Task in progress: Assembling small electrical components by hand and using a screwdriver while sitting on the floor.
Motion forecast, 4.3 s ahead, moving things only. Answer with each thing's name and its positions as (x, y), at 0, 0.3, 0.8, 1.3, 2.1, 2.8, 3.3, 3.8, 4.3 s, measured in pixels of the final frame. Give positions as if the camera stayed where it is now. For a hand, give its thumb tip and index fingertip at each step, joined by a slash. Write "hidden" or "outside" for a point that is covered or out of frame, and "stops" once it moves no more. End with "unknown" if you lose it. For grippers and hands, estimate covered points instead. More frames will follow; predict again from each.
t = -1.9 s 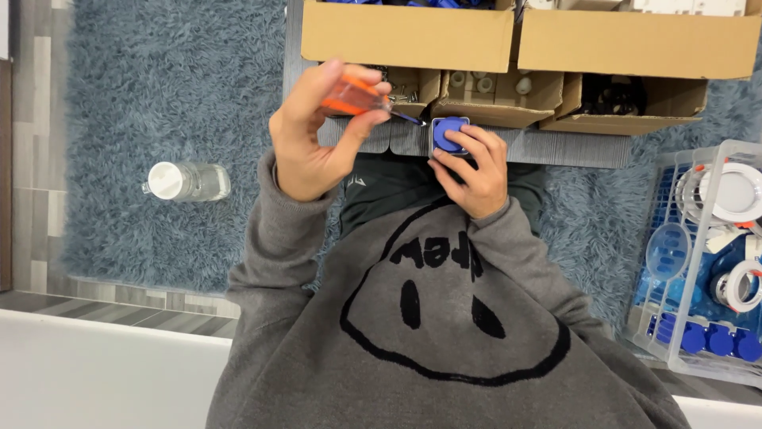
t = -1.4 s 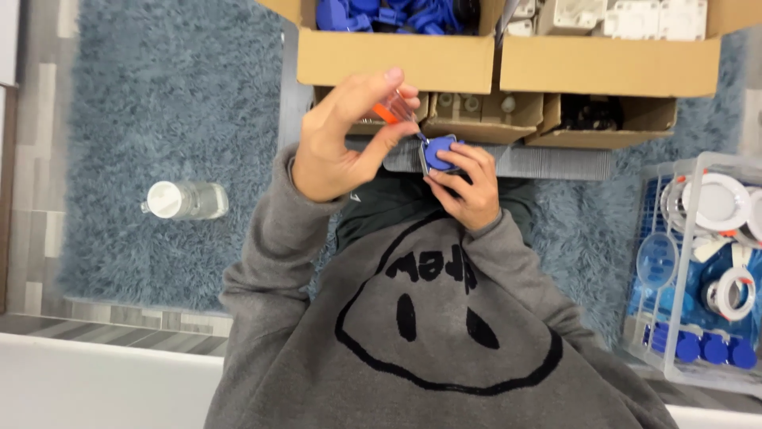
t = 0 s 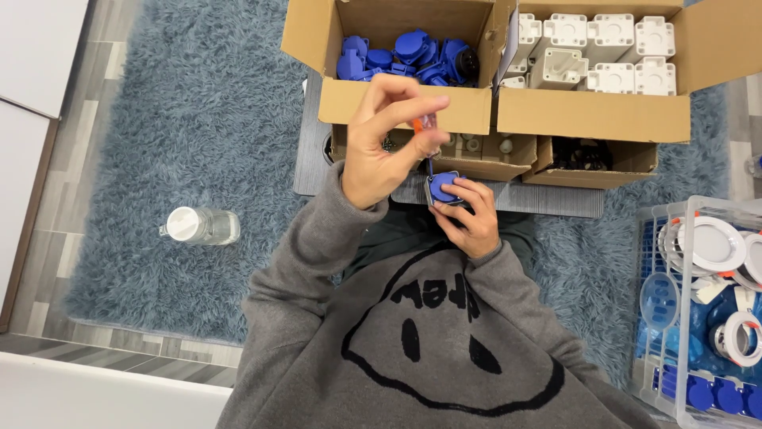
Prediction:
left hand: (442, 132)/(445, 96) (426, 121)/(451, 92) (437, 131)/(450, 95) (442, 138)/(449, 101) (441, 140)/(453, 105) (429, 130)/(459, 108) (438, 135)/(455, 96) (443, 143)/(453, 105) (445, 144)/(454, 110)

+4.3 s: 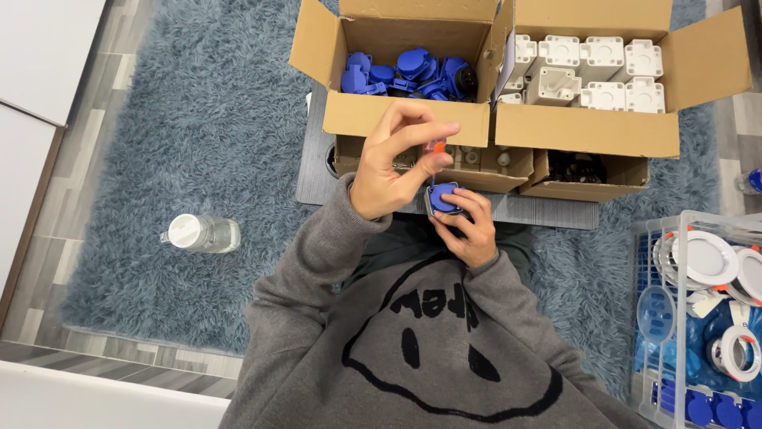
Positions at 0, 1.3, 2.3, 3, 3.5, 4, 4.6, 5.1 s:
left hand: (448, 153)/(457, 121) (438, 147)/(453, 116) (432, 142)/(454, 115) (442, 152)/(449, 114) (436, 146)/(452, 116) (431, 145)/(453, 120) (438, 153)/(450, 118) (444, 153)/(447, 114)

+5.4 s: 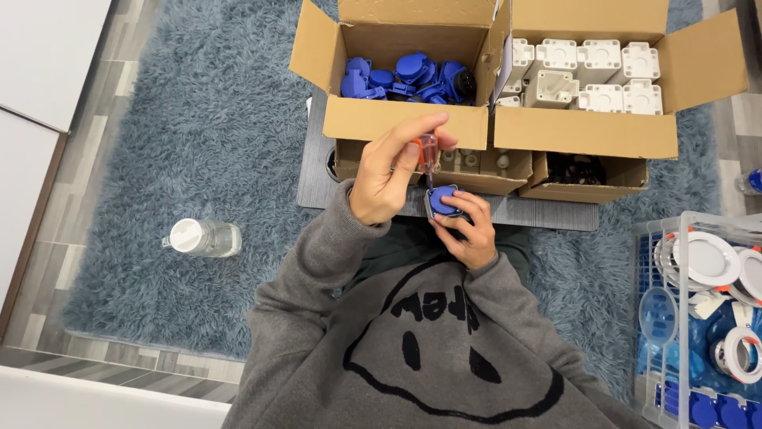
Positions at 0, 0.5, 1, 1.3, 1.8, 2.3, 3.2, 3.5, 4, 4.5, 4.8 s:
orange-handled screwdriver: (427, 158) (429, 158) (428, 154) (428, 157) (428, 154) (427, 151) (428, 151) (428, 158) (424, 202) (457, 278) (463, 264)
left hand: (424, 147)/(448, 118) (429, 156)/(445, 116) (440, 159)/(444, 119) (432, 152)/(445, 119) (437, 155)/(442, 116) (435, 154)/(443, 119) (437, 154)/(442, 114) (444, 163)/(436, 110) (440, 218)/(436, 180) (447, 283)/(468, 265) (450, 267)/(457, 255)
right hand: (432, 218)/(437, 217) (433, 218)/(437, 216) (433, 219)/(437, 217) (432, 219)/(437, 217) (433, 218)/(437, 216) (433, 218)/(437, 216) (432, 219)/(437, 217) (432, 219)/(437, 217) (434, 218)/(438, 216) (437, 220)/(457, 195) (437, 215)/(457, 191)

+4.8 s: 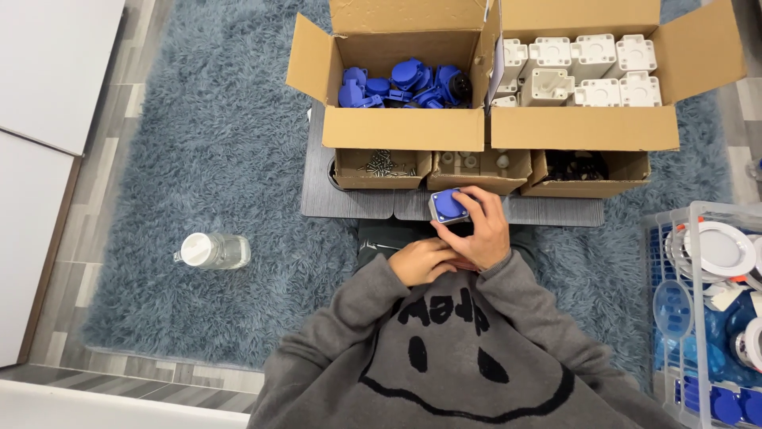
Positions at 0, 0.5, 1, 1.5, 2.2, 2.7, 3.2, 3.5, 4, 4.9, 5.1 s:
orange-handled screwdriver: (465, 266) (474, 242) hidden hidden hidden hidden hidden hidden hidden hidden hidden
white socket box with blue cover: (449, 206) (454, 226) (438, 241) (446, 241) (448, 244) (447, 244) (449, 246) (447, 244) (440, 246) (445, 242) (448, 243)
left hand: (455, 270)/(461, 257) (434, 242)/(444, 226) (414, 235)/(431, 217) (437, 263)/(434, 217) (443, 271)/(441, 227) (431, 250)/(434, 215) (442, 266)/(442, 225) (444, 268)/(443, 227) (441, 262)/(435, 217) (442, 266)/(437, 218) (447, 272)/(440, 221)
right hand: (436, 219)/(455, 194) (450, 243)/(471, 202) (441, 264)/(454, 224) (452, 256)/(460, 218) (463, 251)/(459, 218) (449, 260)/(453, 229) (463, 253)/(459, 215) (456, 255)/(455, 220) (443, 272)/(453, 223) (450, 265)/(453, 227) (465, 248)/(460, 216)

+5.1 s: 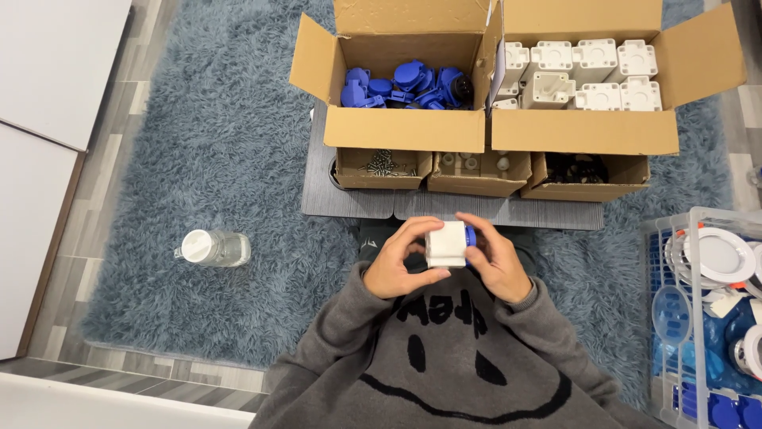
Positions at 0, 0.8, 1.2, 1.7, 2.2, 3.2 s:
left hand: (447, 272)/(442, 221) (438, 255)/(438, 215) (446, 262)/(440, 225) (442, 257)/(435, 208) (449, 267)/(449, 227) (459, 270)/(459, 229)
right hand: (466, 248)/(461, 216) (448, 264)/(453, 233) (466, 246)/(461, 208) (456, 258)/(463, 219) (455, 268)/(459, 220) (476, 263)/(474, 212)

